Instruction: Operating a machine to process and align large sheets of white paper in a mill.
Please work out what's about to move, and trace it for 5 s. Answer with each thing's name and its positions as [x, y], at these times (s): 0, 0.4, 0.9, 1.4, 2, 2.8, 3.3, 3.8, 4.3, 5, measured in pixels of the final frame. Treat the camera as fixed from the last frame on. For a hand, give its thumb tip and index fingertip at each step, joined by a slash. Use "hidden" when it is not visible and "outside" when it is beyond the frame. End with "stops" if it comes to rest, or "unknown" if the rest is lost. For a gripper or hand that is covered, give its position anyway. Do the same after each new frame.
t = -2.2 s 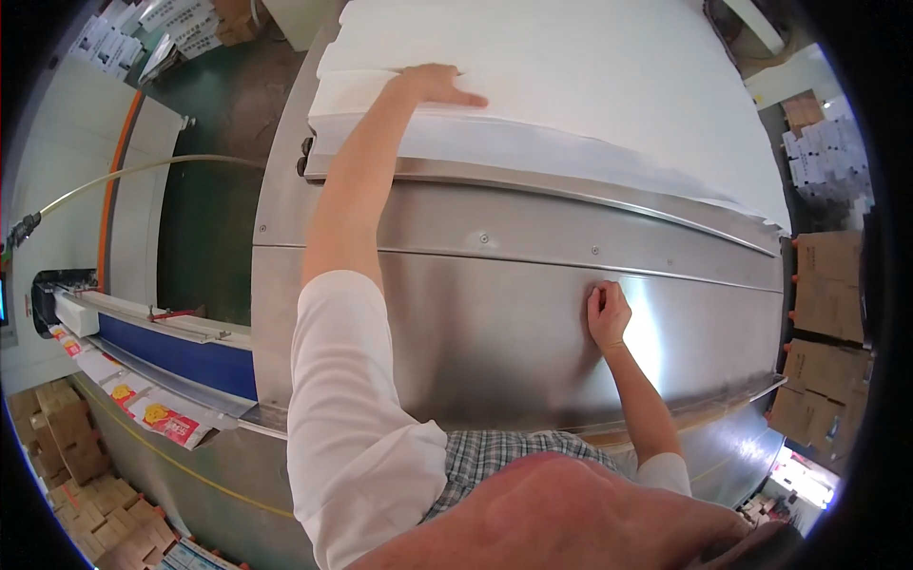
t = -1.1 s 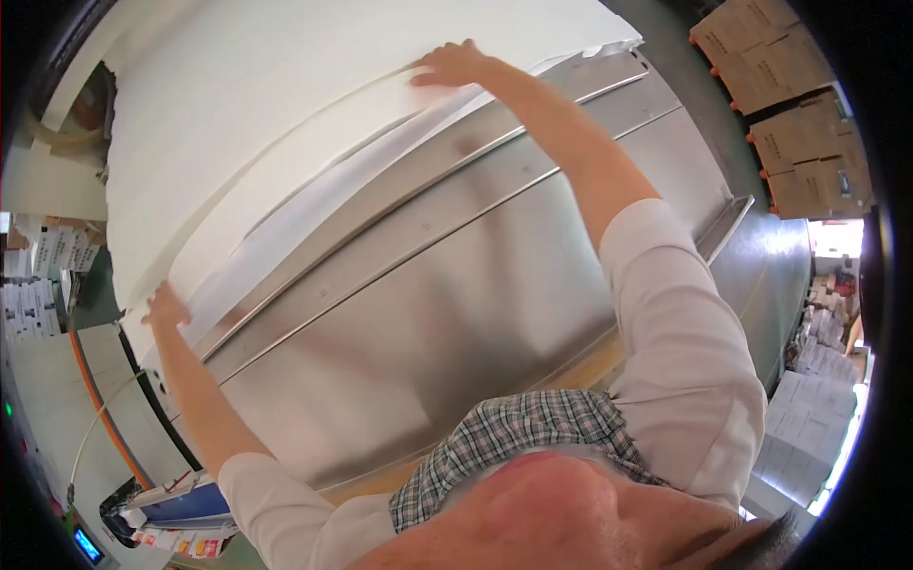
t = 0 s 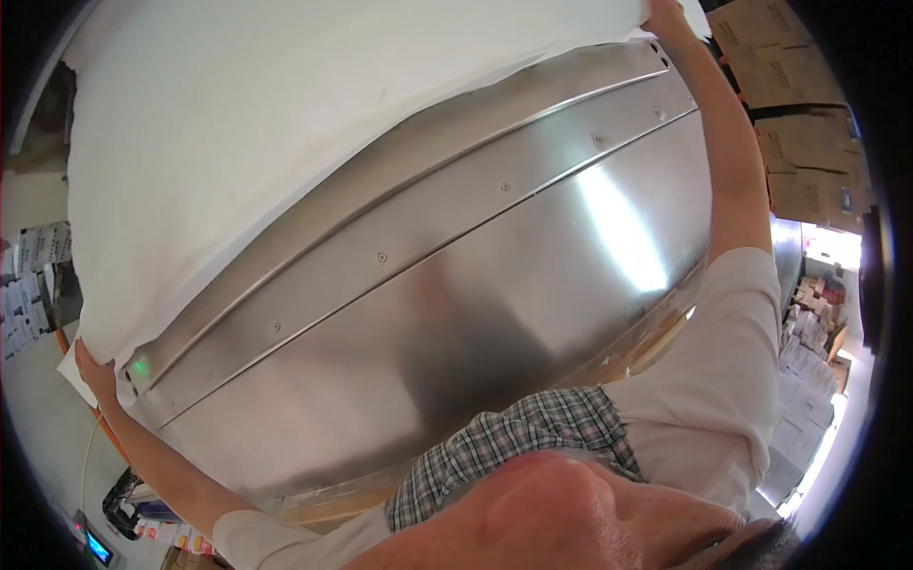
long stack of folded white paper: [335, 93] [390, 307] [467, 412] [440, 349] [407, 375] [329, 393] [339, 389] [382, 373] [451, 322] [355, 390]
left hand: [104, 358]/[79, 335] [126, 441]/[100, 426] [243, 501]/[223, 486] [203, 449]/[202, 426] [398, 440]/[396, 425] [183, 454]/[172, 451] [205, 411]/[207, 412] [189, 470]/[191, 475] [264, 417]/[249, 407] [272, 431]/[256, 425]
right hand: [651, 22]/outside [721, 132]/[717, 94] [703, 243]/[699, 217] [687, 179]/[659, 164] [533, 217]/[516, 194] [354, 413]/[340, 416] [323, 419]/[308, 420] [547, 261]/[533, 243] [703, 136]/[702, 128] [642, 138]/[633, 134]

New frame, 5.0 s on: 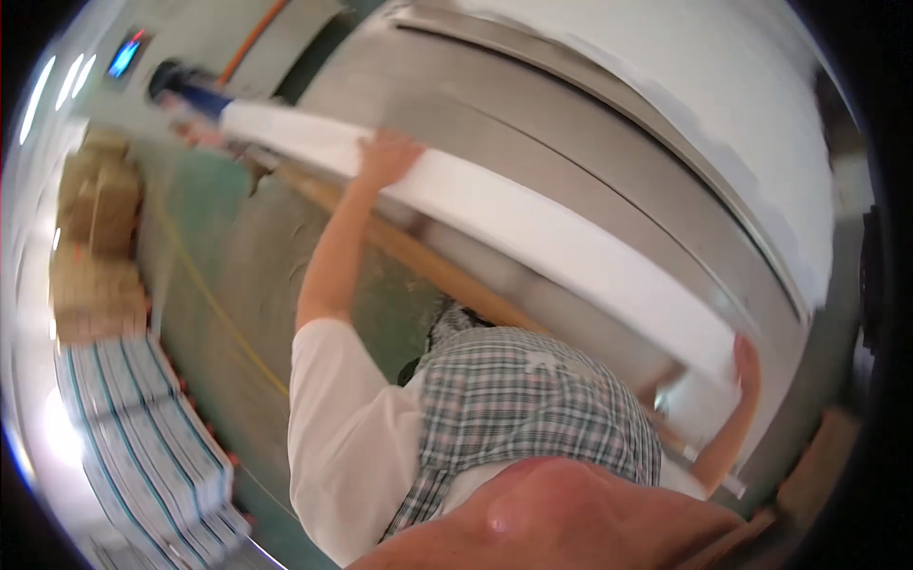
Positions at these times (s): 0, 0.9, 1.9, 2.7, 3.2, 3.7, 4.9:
long stack of folded white paper: [492, 209] [383, 218] [310, 167] [249, 108] [338, 150] [459, 219] [250, 94]
left hand: [419, 155]/[410, 143] [413, 191]/[407, 182] [284, 127]/[268, 120] [256, 99]/[258, 95] [303, 100]/[302, 92] [369, 129]/[367, 140] [263, 98]/[256, 108]
right hand: [739, 342]/[736, 339] [622, 324]/[619, 303] [649, 362]/[648, 317] [603, 330]/[611, 307] [563, 302]/[574, 279] [720, 475]/[714, 445] [671, 392]/[675, 364]

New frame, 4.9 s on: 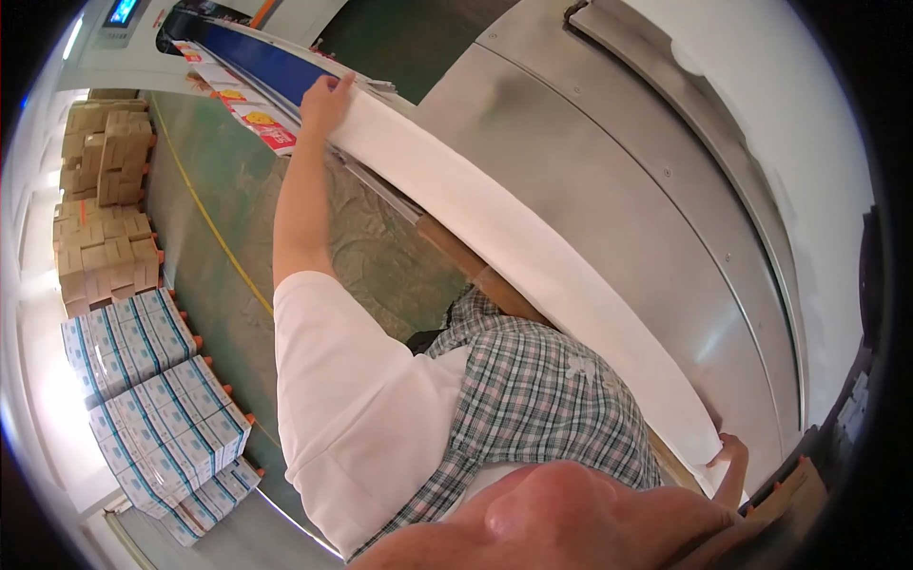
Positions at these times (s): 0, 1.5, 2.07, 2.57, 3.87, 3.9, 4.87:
long stack of folded white paper: [521, 242] [330, 255] [99, 182] [99, 182] hidden hidden hidden
left hand: [356, 77]/[338, 86] [547, 251]/[559, 216] [563, 267]/[575, 240] [394, 458]/[419, 425] [256, 528]/[278, 512] [255, 526]/[277, 510] outside
right hand: [709, 470]/[716, 444] [629, 301]/[628, 284] [641, 311]/[676, 284] [624, 287]/[636, 266] [620, 268]/[626, 255] stops

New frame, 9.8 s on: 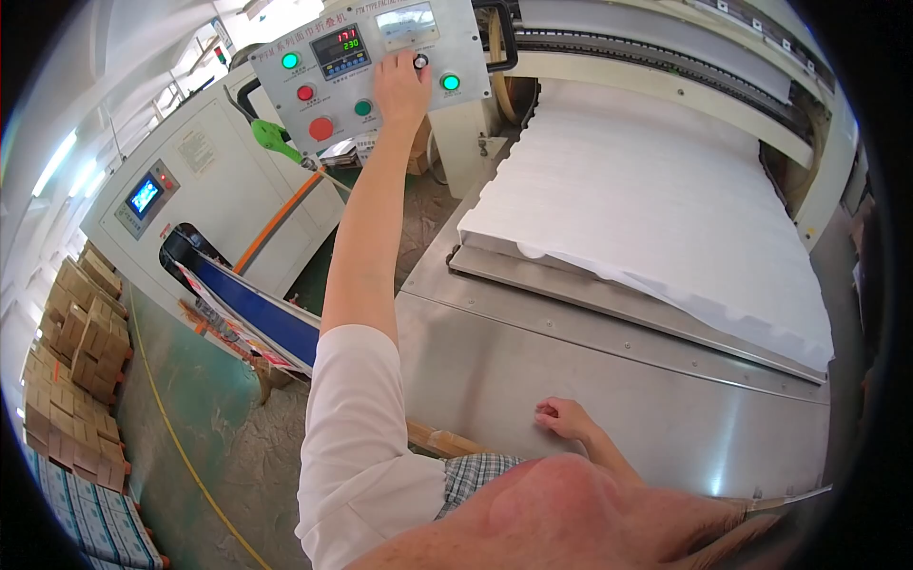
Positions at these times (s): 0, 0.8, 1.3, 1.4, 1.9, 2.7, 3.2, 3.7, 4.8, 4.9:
long stack of folded white paper: hidden hidden hidden hidden hidden [605, 262] [595, 254] [603, 265] [689, 300] [701, 301]

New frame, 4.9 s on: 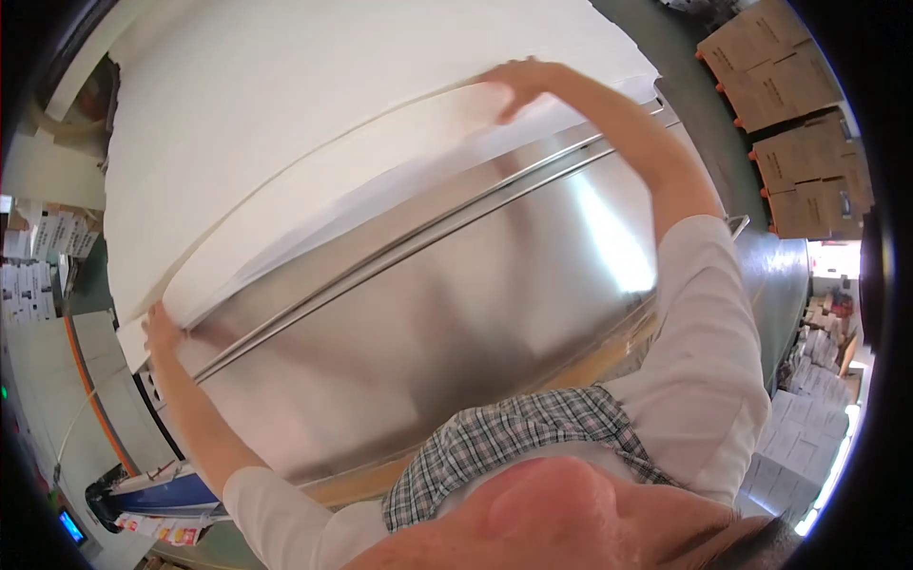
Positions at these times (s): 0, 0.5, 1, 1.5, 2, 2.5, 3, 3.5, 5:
long stack of folded white paper: [335, 174] [382, 153] [359, 208] [448, 386] [458, 379] [417, 347] [393, 359] [331, 389] [282, 418]
left hand: [183, 342]/[155, 302] [168, 342]/[154, 313] [131, 366]/[106, 341] [225, 479]/[202, 464] [240, 490]/[222, 464] [217, 436]/[227, 412] [356, 423]/[347, 407] [224, 451]/[215, 449] [204, 435]/[188, 430]
right hand: [506, 123]/[476, 84] [616, 86]/[592, 58] [663, 81]/[657, 57] [691, 205]/[686, 182] [699, 231]/[680, 211] [666, 182]/[658, 181] [572, 158]/[565, 152] [292, 371]/[283, 364] [240, 428]/[232, 415]

